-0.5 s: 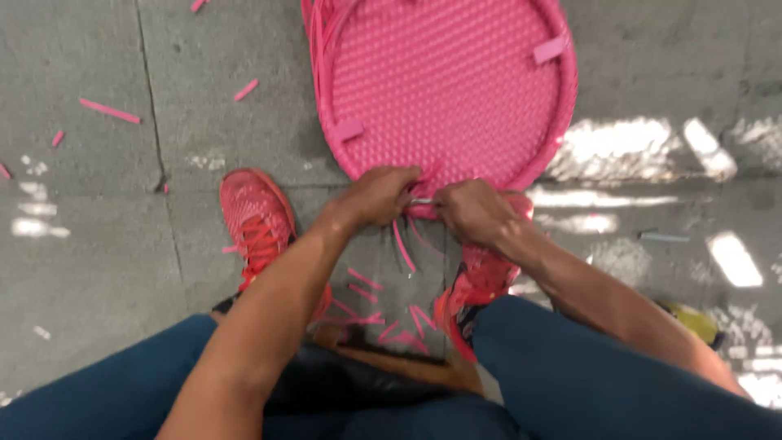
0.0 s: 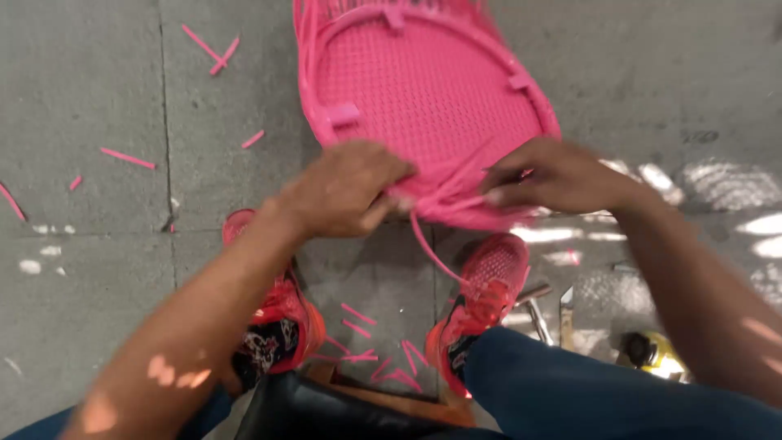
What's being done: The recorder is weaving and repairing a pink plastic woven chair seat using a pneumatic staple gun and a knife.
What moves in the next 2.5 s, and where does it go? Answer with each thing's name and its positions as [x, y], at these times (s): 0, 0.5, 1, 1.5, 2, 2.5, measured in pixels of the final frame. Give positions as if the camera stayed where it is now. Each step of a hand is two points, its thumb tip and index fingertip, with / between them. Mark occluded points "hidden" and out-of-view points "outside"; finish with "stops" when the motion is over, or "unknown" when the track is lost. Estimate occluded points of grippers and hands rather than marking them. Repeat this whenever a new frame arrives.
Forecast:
round pink woven chair seat: [424, 108] [438, 194] [435, 185] outside [395, 107] [406, 142]
small thin metal hand tool: hidden hidden hidden [548, 143] [403, 233] [401, 265]
left hand: [403, 203]/[405, 176] outside/[414, 7] [431, 30]/[439, 38] [387, 22]/[390, 9] [358, 202]/[359, 190] [360, 226]/[359, 211]
right hand: [501, 204]/[482, 192] [501, 162]/[458, 161] [501, 178]/[495, 179] [521, 147]/[512, 122] [411, 243]/[411, 236] [411, 273]/[414, 267]

